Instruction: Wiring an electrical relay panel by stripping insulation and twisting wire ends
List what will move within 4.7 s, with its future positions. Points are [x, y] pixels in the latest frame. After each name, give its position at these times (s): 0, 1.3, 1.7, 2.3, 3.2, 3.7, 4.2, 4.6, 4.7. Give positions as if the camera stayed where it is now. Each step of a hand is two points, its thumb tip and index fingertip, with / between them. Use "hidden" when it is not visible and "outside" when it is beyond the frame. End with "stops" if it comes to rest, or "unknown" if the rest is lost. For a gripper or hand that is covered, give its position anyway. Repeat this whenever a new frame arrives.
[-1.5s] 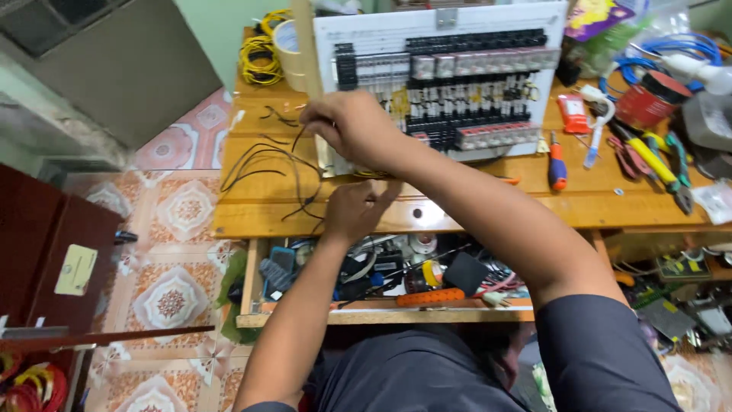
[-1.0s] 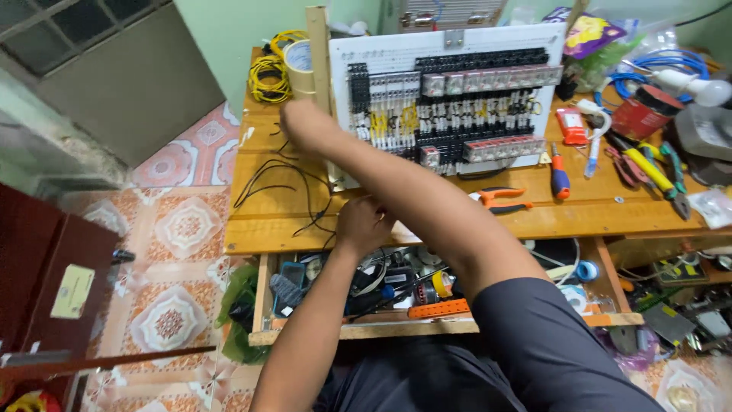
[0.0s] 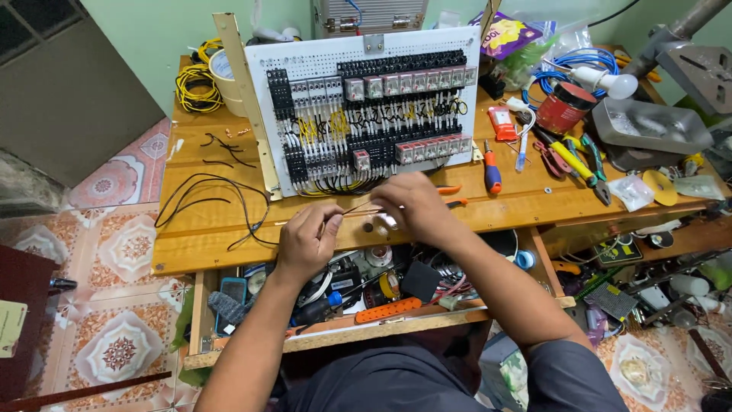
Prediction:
orange-handled cutters: [440, 197] [417, 203] [419, 207] [422, 206] [427, 209] [418, 211] [426, 210] [415, 211] [415, 211]
long black wire with stripped copper end: [347, 212] [356, 210] [369, 212] [386, 200] [391, 199] [388, 198] [383, 199] [363, 211] [361, 211]
left hand: [340, 215]/[343, 209] [342, 197]/[341, 193] [367, 180]/[363, 179] [400, 187]/[400, 187] [402, 191]/[406, 193] [406, 198]/[385, 200] [400, 185]/[388, 188] [355, 194]/[358, 197] [347, 195]/[351, 200]
right hand: [373, 203]/[371, 200] [407, 228]/[403, 218] [403, 226]/[399, 195] [403, 219]/[397, 185] [409, 219]/[406, 185] [404, 233]/[396, 198] [421, 233]/[402, 189] [402, 233]/[406, 192] [400, 230]/[405, 194]

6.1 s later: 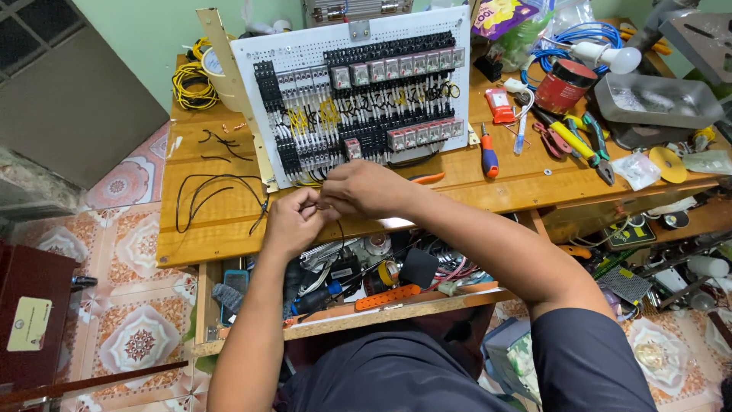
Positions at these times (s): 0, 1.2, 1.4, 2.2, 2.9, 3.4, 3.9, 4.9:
thin copper strand: hidden hidden hidden hidden [390, 204] [488, 186] [478, 161] [398, 177]
left hand: [334, 215]/[327, 211] [345, 205]/[338, 203] [339, 202]/[334, 204] [346, 206]/[340, 209] [348, 209]/[341, 211] [339, 201]/[335, 200] [334, 202]/[331, 203] [342, 204]/[335, 203]
right hand: [326, 204]/[327, 198] [376, 205]/[383, 202] [368, 196]/[375, 197] [392, 209]/[395, 210] [407, 204]/[414, 208] [462, 161]/[464, 171] [490, 127]/[489, 134] [396, 212]/[402, 204]

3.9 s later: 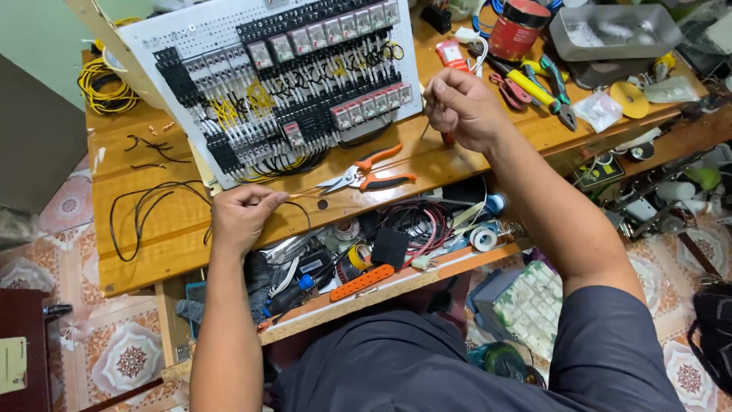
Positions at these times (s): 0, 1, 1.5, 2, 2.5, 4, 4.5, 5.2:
long black wire with stripped copper end: [300, 207] [296, 209] [291, 208] [300, 216] [283, 214] [280, 217] [277, 218] [217, 211]
thin copper strand: [427, 126] [332, 163] [244, 175] hidden hidden hidden hidden hidden
left hand: [283, 194]/[281, 195] [290, 196]/[282, 196] [287, 196]/[280, 196] [285, 195]/[272, 208] [277, 190]/[266, 214] [261, 191]/[262, 210] [254, 189]/[265, 198] [260, 196]/[253, 205]
right hand: [433, 86]/[434, 94] [336, 202]/[342, 192] [241, 176]/[240, 171] [137, 156]/[145, 160] [203, 202]/[203, 187] [141, 132]/[161, 131] [120, 134]/[137, 134] [156, 107]/[161, 97]

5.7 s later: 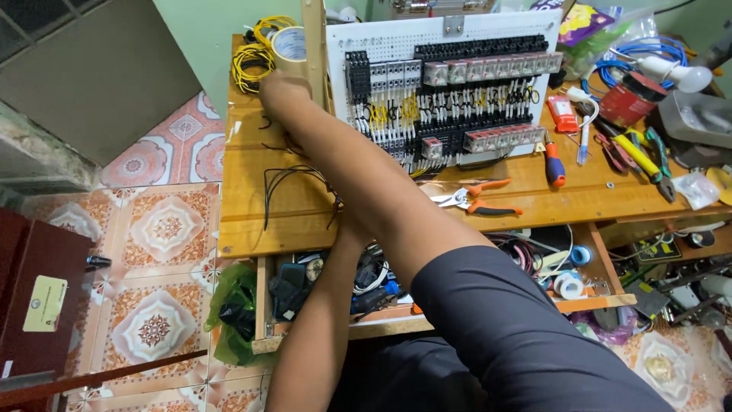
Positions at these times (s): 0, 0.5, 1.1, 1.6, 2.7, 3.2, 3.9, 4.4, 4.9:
long black wire with stripped copper end: [329, 192] [330, 193] [398, 213] [402, 202] stops
left hand: [375, 194]/[368, 203] [383, 191]/[376, 200] [377, 175]/[383, 167] [365, 174]/[378, 163] [387, 186]/[386, 183] [393, 187]/[393, 188] [393, 189]/[387, 194] [396, 188]/[393, 193] [392, 179]/[391, 178]
right hand: [274, 95]/[274, 91] [279, 97]/[283, 92] [269, 80]/[284, 79] [390, 170]/[392, 178] [396, 178]/[400, 174] [286, 131]/[276, 132] [283, 125]/[287, 124] [296, 149]/[296, 137] [302, 107]/[297, 102]

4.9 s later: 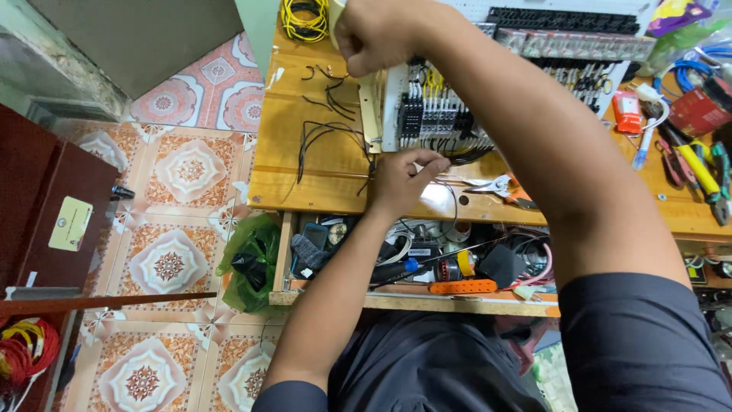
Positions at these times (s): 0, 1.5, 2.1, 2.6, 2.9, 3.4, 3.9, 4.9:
long black wire with stripped copper end: [450, 190] [452, 194] [455, 190] [466, 202] [462, 205] [470, 207] [452, 235] [470, 207]
left hand: [446, 162]/[442, 161] [447, 169]/[445, 171] [445, 164]/[444, 162] [458, 179]/[453, 171] [454, 180]/[449, 172] [462, 183]/[458, 177] [455, 227]/[458, 218] [447, 190]/[445, 184]
right hand: [360, 67]/[356, 61] [336, 71]/[352, 73] [453, 117]/[463, 123] [455, 168]/[459, 173] [446, 171]/[447, 175] [451, 172]/[442, 161] [465, 223]/[445, 209] [462, 183]/[467, 182]

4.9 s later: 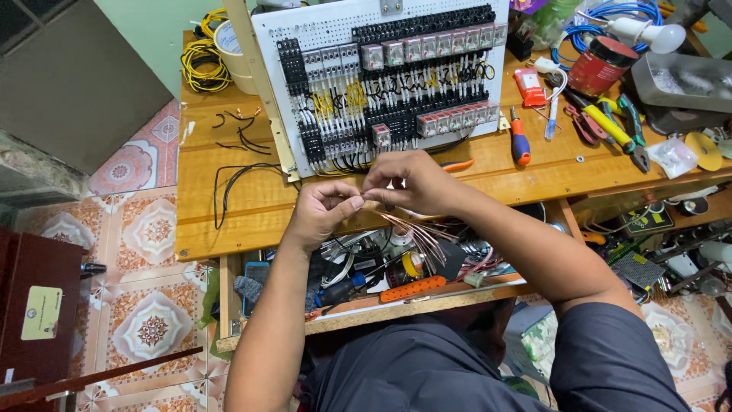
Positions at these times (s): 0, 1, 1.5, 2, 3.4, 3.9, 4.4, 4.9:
long black wire with stripped copper end: [383, 214] [379, 199] [378, 198] [368, 188] [384, 201] [379, 196] [378, 201] [363, 200]
left hand: [363, 202]/[362, 197] [362, 188]/[363, 182] [348, 184]/[360, 181] [350, 186]/[358, 183] [366, 194]/[369, 193] [371, 199]/[374, 194] [376, 204]/[376, 201] [358, 185]/[359, 184]
right hand: [364, 195]/[368, 193] [378, 179]/[382, 177] [384, 186]/[385, 187] [371, 208]/[375, 208] [373, 190]/[376, 187] [380, 193]/[386, 186] [379, 189]/[381, 185] [372, 202]/[374, 201]

